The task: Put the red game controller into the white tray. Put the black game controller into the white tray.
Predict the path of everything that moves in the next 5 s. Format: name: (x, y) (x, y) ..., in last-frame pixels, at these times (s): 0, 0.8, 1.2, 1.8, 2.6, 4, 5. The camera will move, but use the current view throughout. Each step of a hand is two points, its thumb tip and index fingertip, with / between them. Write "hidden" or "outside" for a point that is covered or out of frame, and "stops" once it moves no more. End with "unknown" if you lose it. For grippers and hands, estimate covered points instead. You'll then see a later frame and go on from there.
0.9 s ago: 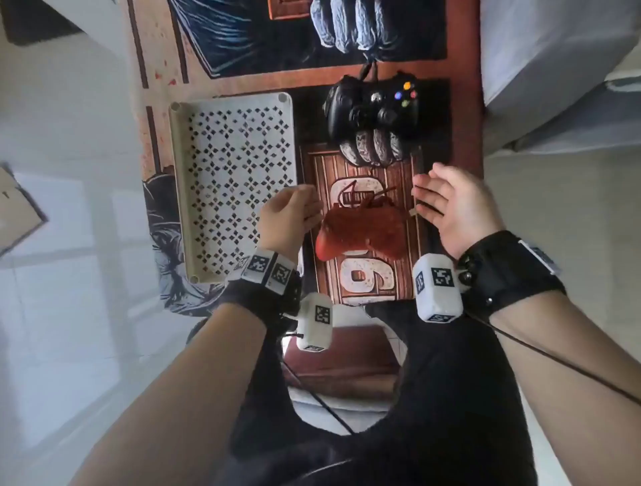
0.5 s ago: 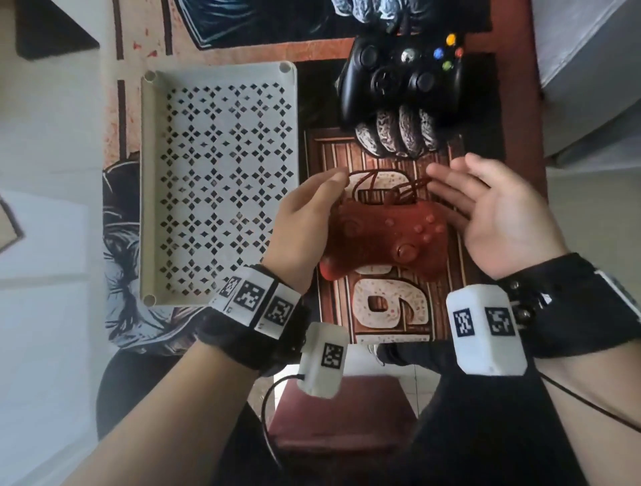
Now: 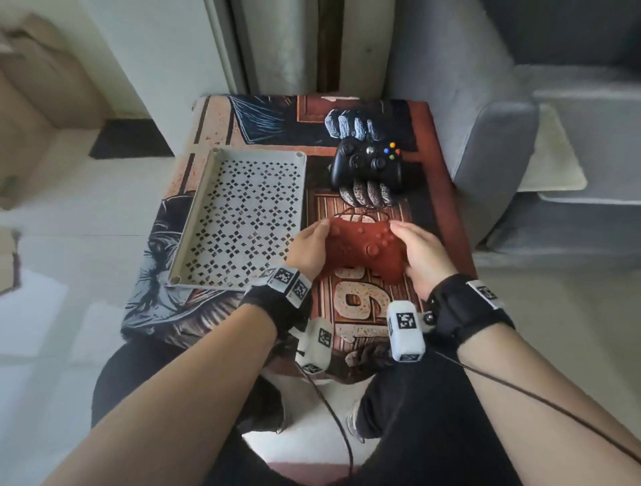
red game controller: (364, 246) (352, 220) (307, 198) (236, 220) (243, 237) (258, 238) (258, 238)
left hand: (330, 218)/(347, 236) (314, 194)/(326, 209) (265, 168)/(273, 185) (206, 194)/(217, 208) (199, 211)/(215, 214) (193, 223)/(207, 233) (315, 109)/(321, 125)
right hand: (389, 224)/(381, 220) (386, 207)/(376, 199) (345, 179)/(332, 172) (253, 201)/(250, 206) (263, 220)/(253, 222) (312, 234)/(315, 225) (421, 143)/(413, 141)

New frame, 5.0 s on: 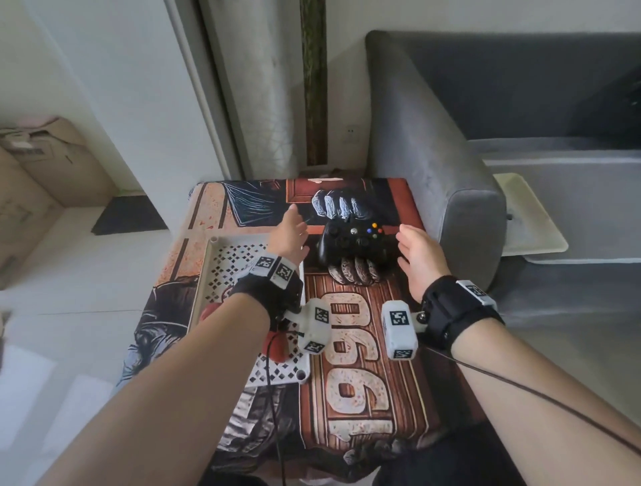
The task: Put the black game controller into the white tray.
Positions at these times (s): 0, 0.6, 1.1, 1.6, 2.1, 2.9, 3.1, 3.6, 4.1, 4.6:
red game controller: (245, 326) (245, 326) (245, 326) (245, 326) (245, 326) (245, 326) (245, 326) (245, 326) (245, 326) (268, 312)
black game controller: (354, 240) (354, 238) (358, 240) (310, 228) (252, 248) (251, 264) (250, 266) (243, 271) (243, 271) (268, 261)
white perforated tray: (248, 301) (248, 301) (248, 301) (248, 301) (248, 301) (248, 301) (248, 301) (248, 301) (248, 301) (276, 295)
left hand: (297, 206)/(304, 215) (326, 216)/(328, 233) (329, 228)/(331, 233) (278, 217)/(281, 218) (214, 237)/(225, 246) (224, 254)/(226, 262) (220, 256)/(220, 263) (203, 265)/(213, 266) (165, 303)/(198, 307) (193, 280)/(226, 290)
right hand: (398, 229)/(391, 228) (378, 220)/(371, 231) (385, 214)/(372, 232) (341, 196)/(329, 217) (274, 212)/(279, 236) (273, 229)/(280, 253) (273, 234)/(284, 258) (294, 252)/(291, 262) (311, 295)/(309, 301) (340, 286)/(331, 292)

